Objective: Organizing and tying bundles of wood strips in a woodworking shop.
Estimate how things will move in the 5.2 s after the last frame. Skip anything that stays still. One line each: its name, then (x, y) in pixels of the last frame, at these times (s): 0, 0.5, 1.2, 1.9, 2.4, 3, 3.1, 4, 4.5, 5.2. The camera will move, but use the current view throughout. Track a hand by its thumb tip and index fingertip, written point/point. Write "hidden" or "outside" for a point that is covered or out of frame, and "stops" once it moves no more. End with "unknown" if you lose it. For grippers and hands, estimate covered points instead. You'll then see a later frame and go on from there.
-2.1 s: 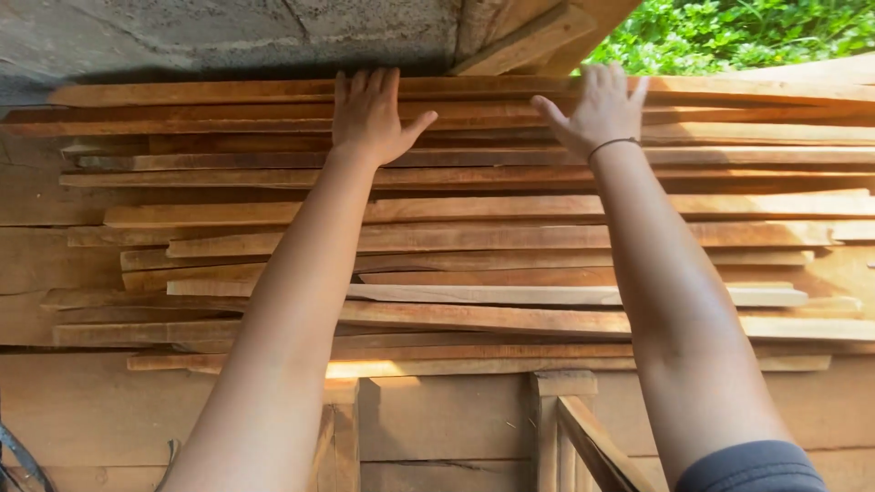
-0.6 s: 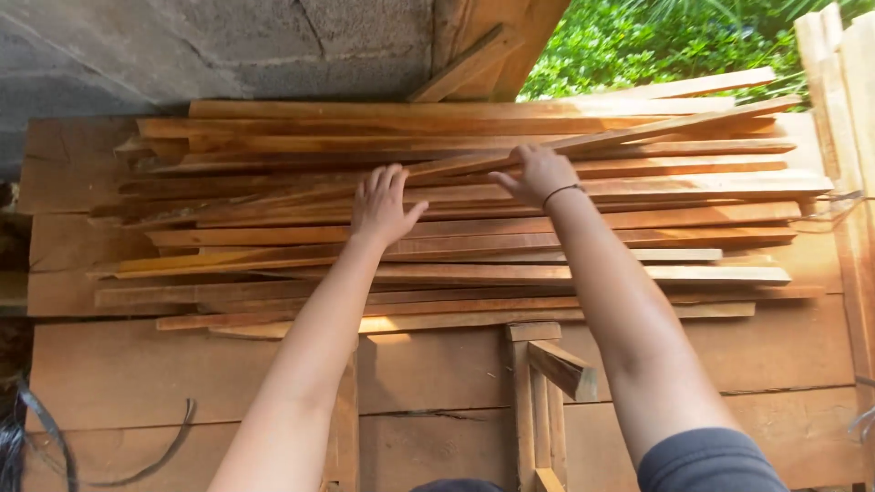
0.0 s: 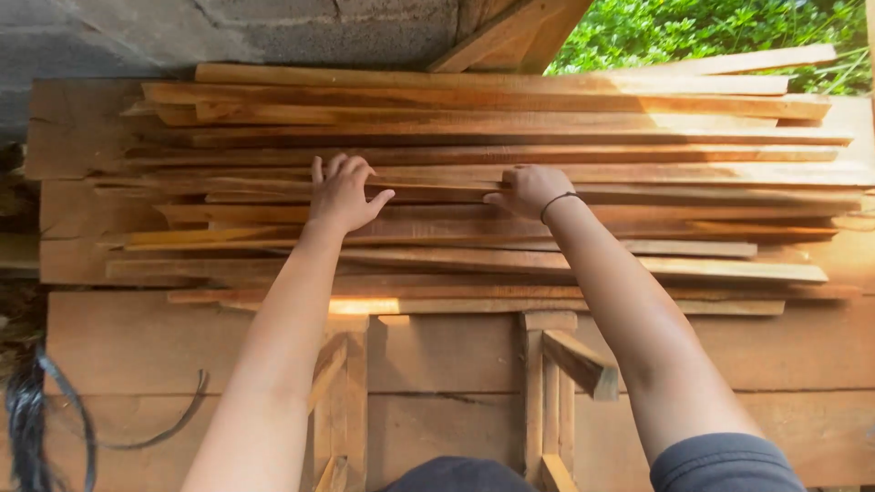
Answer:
long dark brown wood strip: (458, 182) (449, 210) stops
bark-edged wood strip: (472, 261) (472, 261) (448, 259) (427, 289) (426, 294) (448, 316) (439, 339) (410, 466) (410, 397) (409, 368)
long orange wood strip: (472, 230) (451, 234) (475, 232) stops
left hand: (389, 192)/(371, 177) (421, 247)/(410, 224) (430, 278)/(429, 236) (400, 274)/(410, 271) (404, 307)/(401, 273) (401, 311)/(391, 279) (396, 332)/(382, 299) (405, 449)/(394, 416) (393, 388)/(397, 363) (397, 369)/(403, 353)
right hand: (488, 198)/(510, 188) (492, 233)/(493, 221) (484, 262)/(479, 236) (482, 273)/(488, 272) (479, 298)/(479, 277) (499, 297)/(499, 285) (506, 307)/(509, 292) (481, 424)/(484, 396) (476, 379)/(485, 355) (458, 374)/(468, 362)

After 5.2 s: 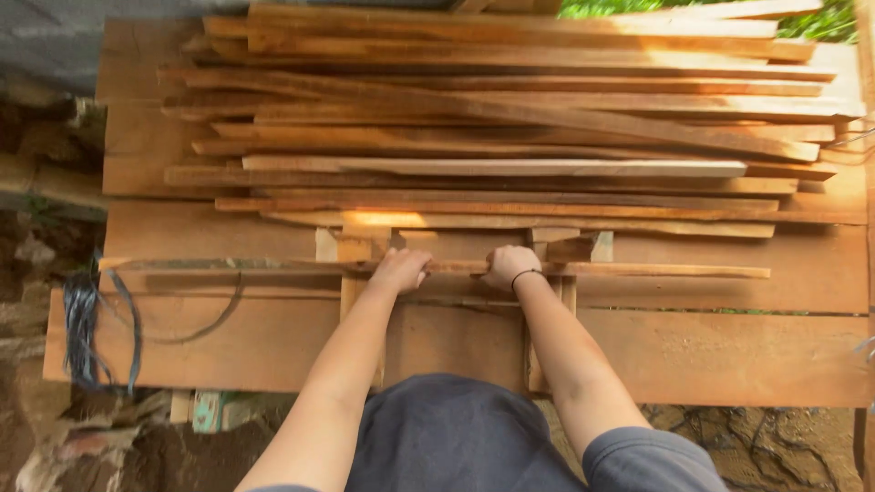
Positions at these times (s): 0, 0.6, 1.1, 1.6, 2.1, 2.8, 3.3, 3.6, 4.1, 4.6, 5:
bark-edged wood strip: (437, 268) (433, 276) (430, 291) (427, 297) (427, 304) (425, 321) (431, 324) (431, 327) (424, 339) (427, 344) (432, 346)
left hand: (425, 275)/(431, 263) (434, 278)/(425, 261) (426, 299)/(420, 285) (436, 291)/(424, 282) (438, 304)/(425, 288) (444, 322)/(420, 307) (438, 321)/(426, 305) (436, 328)/(423, 311) (439, 341)/(419, 329) (431, 346)/(416, 325) (426, 348)/(427, 331)
right hand: (483, 277)/(492, 270) (464, 282)/(481, 269) (473, 297)/(483, 283) (460, 295)/(479, 284) (463, 308)/(479, 290) (463, 315)/(477, 307) (465, 326)/(479, 308) (465, 331)/(482, 313) (463, 338)/(478, 327) (465, 347)/(488, 325) (471, 349)/(480, 332)

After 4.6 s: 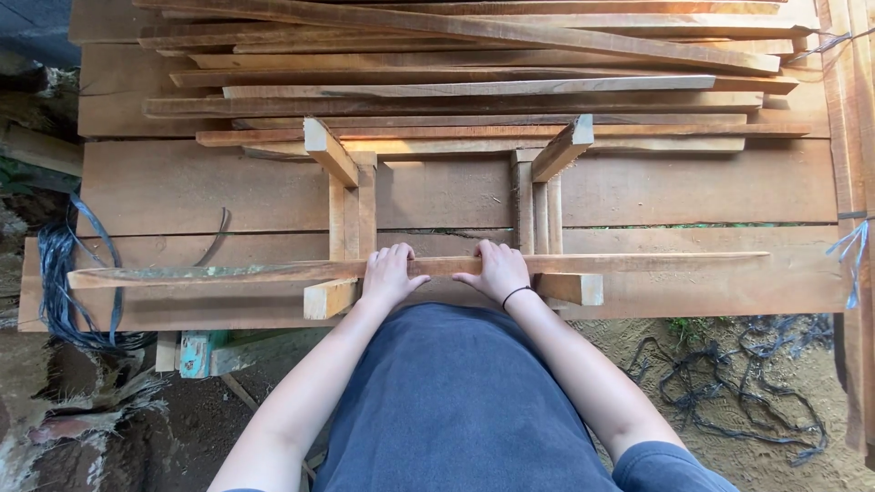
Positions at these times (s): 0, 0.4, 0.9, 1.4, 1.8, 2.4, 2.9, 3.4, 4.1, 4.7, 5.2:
short pale wood strip: (470, 87) (470, 87) (470, 87) (470, 87) (476, 76) (461, 58) (444, 104) (455, 162) (436, 194) (430, 194) (434, 214)
left hand: (424, 280)/(409, 260) (419, 283)/(420, 267) (430, 265)/(417, 266) (432, 186)/(421, 181) (417, 125)/(410, 103) (407, 90)/(402, 80) (426, 128)/(424, 97) (434, 177)/(426, 165) (421, 216)/(416, 210) (430, 216)/(414, 204) (429, 226)/(416, 219)
right hand: (459, 277)/(480, 256) (463, 283)/(472, 267) (454, 262)/(465, 260) (454, 169)/(471, 161) (483, 112)/(491, 85) (500, 89)/(503, 72) (487, 124)/(504, 109) (470, 180)/(481, 163) (452, 214)/(467, 204) (448, 216)/(461, 204) (452, 225)/(466, 214)

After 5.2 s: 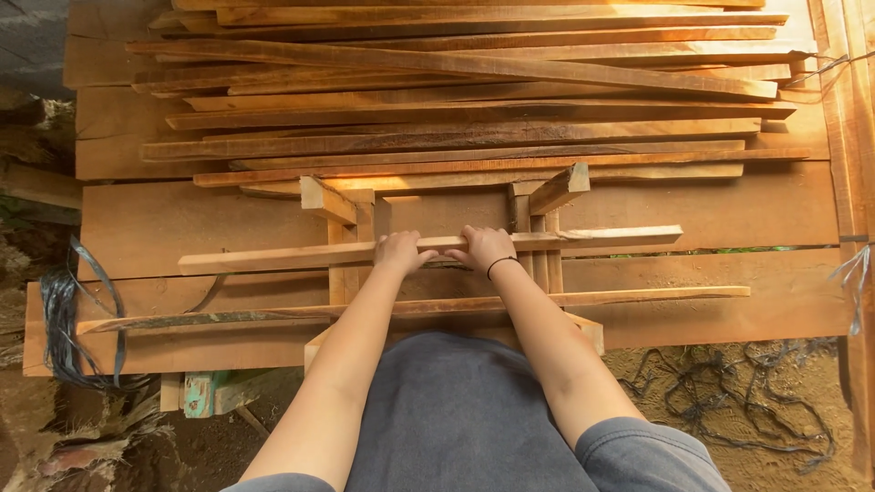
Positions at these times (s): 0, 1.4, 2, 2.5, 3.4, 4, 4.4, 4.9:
short pale wood strip: (433, 247) (437, 284) (435, 296) stops
left hand: (429, 255)/(416, 247) (428, 288)/(411, 283) (422, 292)/(411, 293) (421, 278)/(414, 281) (421, 191)/(417, 179) (421, 198)/(414, 177) (424, 188)/(416, 173) (427, 109)/(420, 92)
right hand: (452, 254)/(466, 241) (455, 283)/(471, 276) (457, 298)/(469, 286) (461, 277)/(468, 274) (480, 181)/(486, 172) (485, 188)/(482, 162) (482, 189)/(484, 165) (494, 110)/(516, 64)

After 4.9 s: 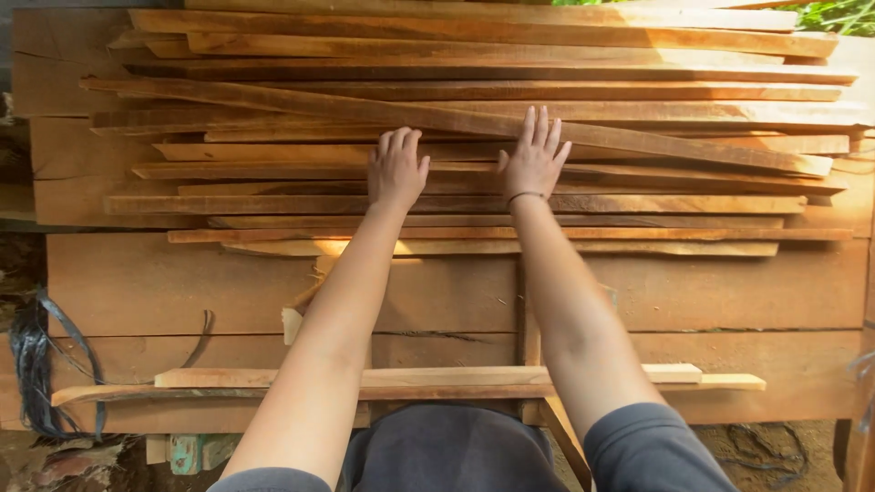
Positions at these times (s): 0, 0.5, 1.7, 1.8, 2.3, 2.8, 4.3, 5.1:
long dark brown wood strip: (458, 120) (481, 129) (444, 343) (453, 330) (432, 308) (421, 312) (427, 353) (426, 388)
left hand: (425, 158)/(418, 136) (407, 149)/(405, 108) (441, 342)/(421, 315) (436, 329)/(417, 308) (420, 314)/(410, 299) (428, 315)/(410, 303) (424, 351)/(413, 342) (424, 400)/(420, 377)
right hand: (502, 156)/(532, 109) (524, 139)/(530, 119) (489, 330)/(487, 302) (489, 325)/(497, 300) (466, 316)/(482, 301) (455, 313)/(476, 302) (456, 363)/(470, 343) (461, 401)/(466, 378)

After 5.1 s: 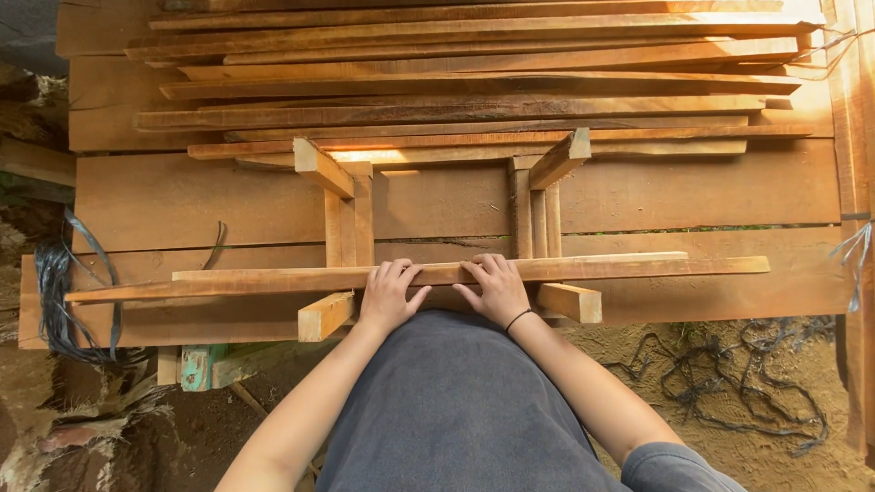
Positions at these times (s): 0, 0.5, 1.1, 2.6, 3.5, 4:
long orange wood strip: (479, 82) (479, 82) (479, 82) (461, 60) (447, 164) (424, 181)
left hand: (425, 291)/(421, 269) (424, 295)/(423, 271) (434, 275)/(418, 253) (424, 94)/(418, 73) (429, 180)/(414, 167) (434, 197)/(420, 191)
right hand: (460, 288)/(464, 265) (471, 290)/(468, 274) (460, 273)/(468, 249) (500, 91)/(509, 80) (476, 176)/(501, 167) (457, 196)/(474, 185)

